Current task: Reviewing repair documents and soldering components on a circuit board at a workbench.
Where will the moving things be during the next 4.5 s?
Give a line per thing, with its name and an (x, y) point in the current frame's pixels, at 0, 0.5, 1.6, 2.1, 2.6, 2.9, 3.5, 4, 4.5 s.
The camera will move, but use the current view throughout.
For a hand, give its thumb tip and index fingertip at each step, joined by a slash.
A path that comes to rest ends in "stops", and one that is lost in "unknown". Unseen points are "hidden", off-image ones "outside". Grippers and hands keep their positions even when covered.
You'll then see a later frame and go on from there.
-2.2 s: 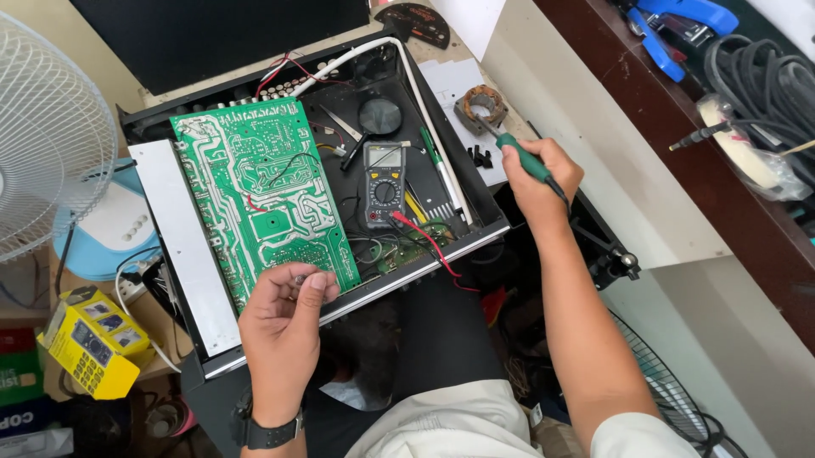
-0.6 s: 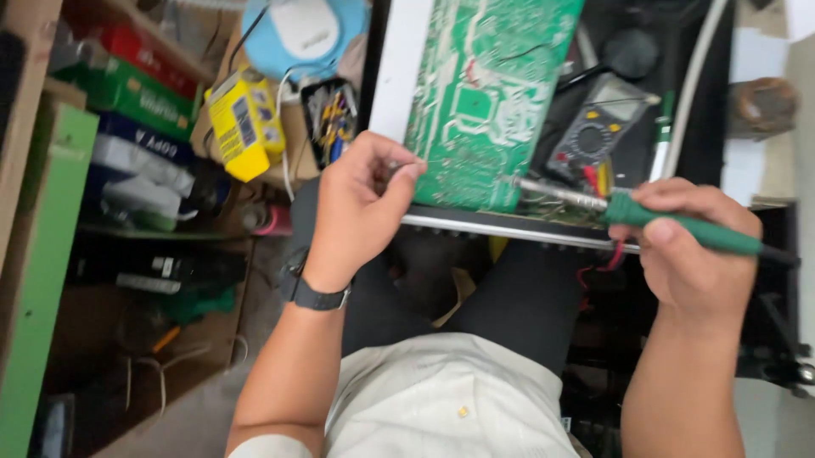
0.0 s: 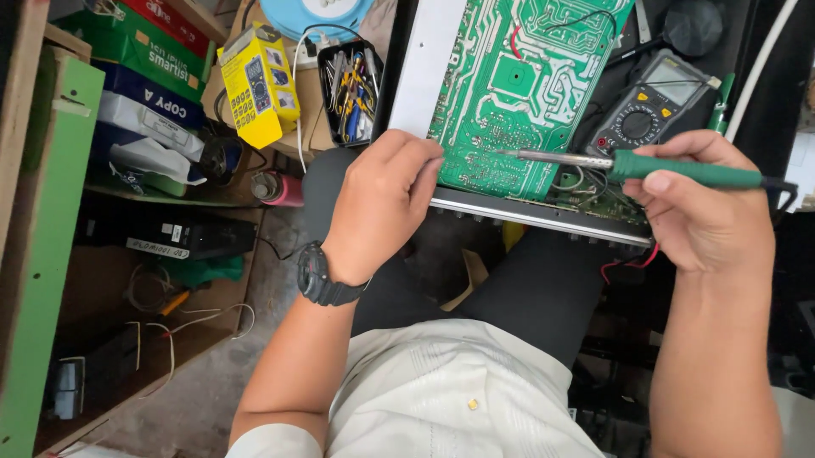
green-handled soldering iron: (633, 165) (614, 175) (599, 184) (596, 182) (592, 177) stops
left hand: (433, 160)/(440, 155) (435, 175)/(433, 173) stops
right hand: (649, 180)/(664, 154) (633, 179)/(640, 160) (613, 192)/(625, 169) (613, 196)/(623, 169) (609, 189)/(620, 165) (608, 188)/(616, 164) stops

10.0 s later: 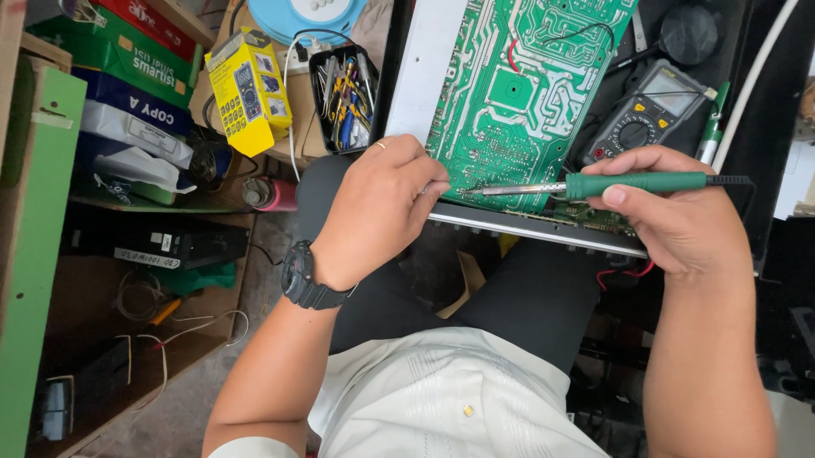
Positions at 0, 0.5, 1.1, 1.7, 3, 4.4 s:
small coil of solder wire: (425, 188) (423, 185) (428, 189) (431, 192) (450, 187) (453, 188)

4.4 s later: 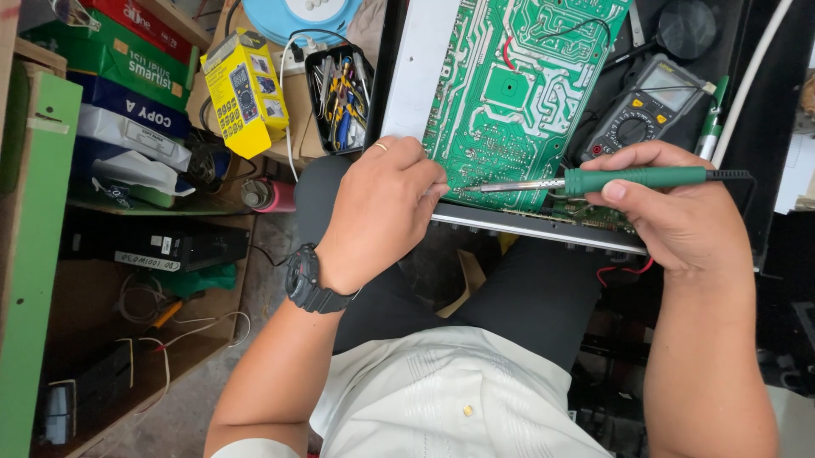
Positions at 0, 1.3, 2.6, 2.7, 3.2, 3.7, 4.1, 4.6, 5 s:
small coil of solder wire: (450, 188) (450, 188) (422, 188) stops
right hand: (604, 190)/(609, 170) (606, 191)/(609, 171) (606, 187)/(608, 170) (606, 186)/(608, 171) (605, 187)/(607, 170) (605, 189)/(606, 169) (604, 188)/(605, 170) (604, 188)/(603, 170) (620, 183)/(618, 167)

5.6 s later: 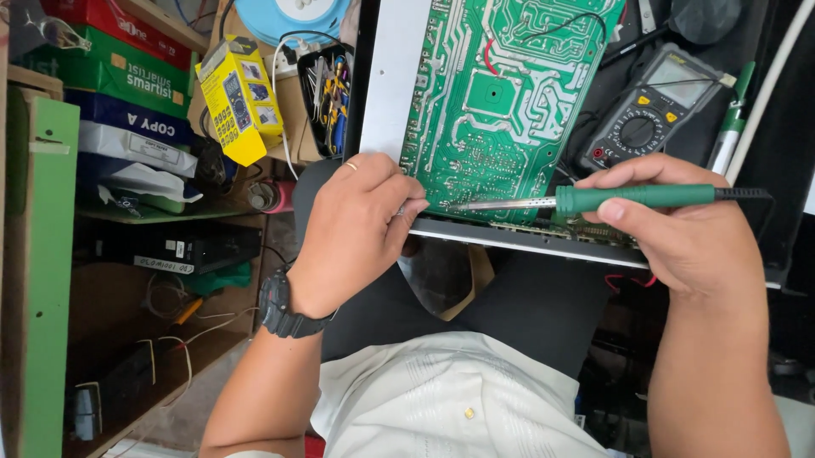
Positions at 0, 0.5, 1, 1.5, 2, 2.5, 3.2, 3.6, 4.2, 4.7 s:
green-handled soldering iron: (578, 200) (576, 199) (575, 198) (575, 197) (575, 197) (575, 197) (596, 181) (580, 184) stops
small coil of solder wire: (404, 211) (430, 208) (431, 208) (433, 207) (433, 207) (427, 202) (408, 206) stops
right hand: (601, 206)/(599, 184) (599, 206)/(597, 185) (597, 205)/(598, 186) (598, 205)/(595, 186) (596, 206)/(595, 185) (598, 204)/(595, 185) (620, 190)/(622, 169) (604, 179)/(605, 171) stops

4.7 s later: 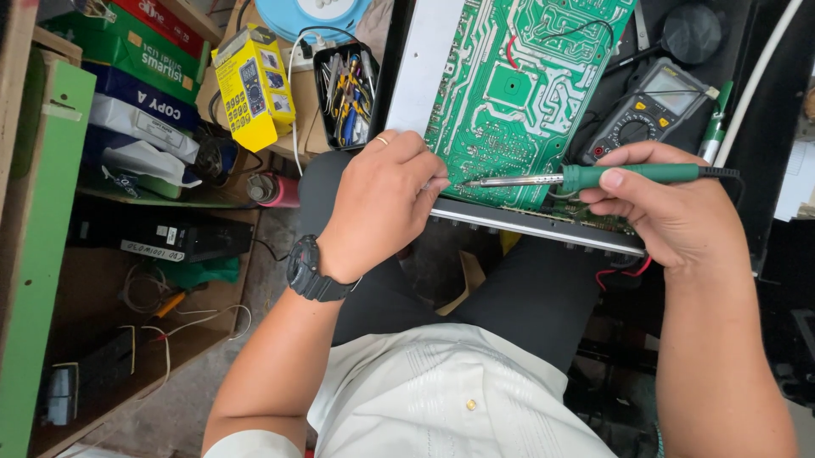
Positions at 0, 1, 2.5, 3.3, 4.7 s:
right hand: (603, 174)/(603, 166) (602, 176)/(602, 167) (602, 177)/(601, 167) (616, 180)/(614, 167) (605, 192)/(606, 172)

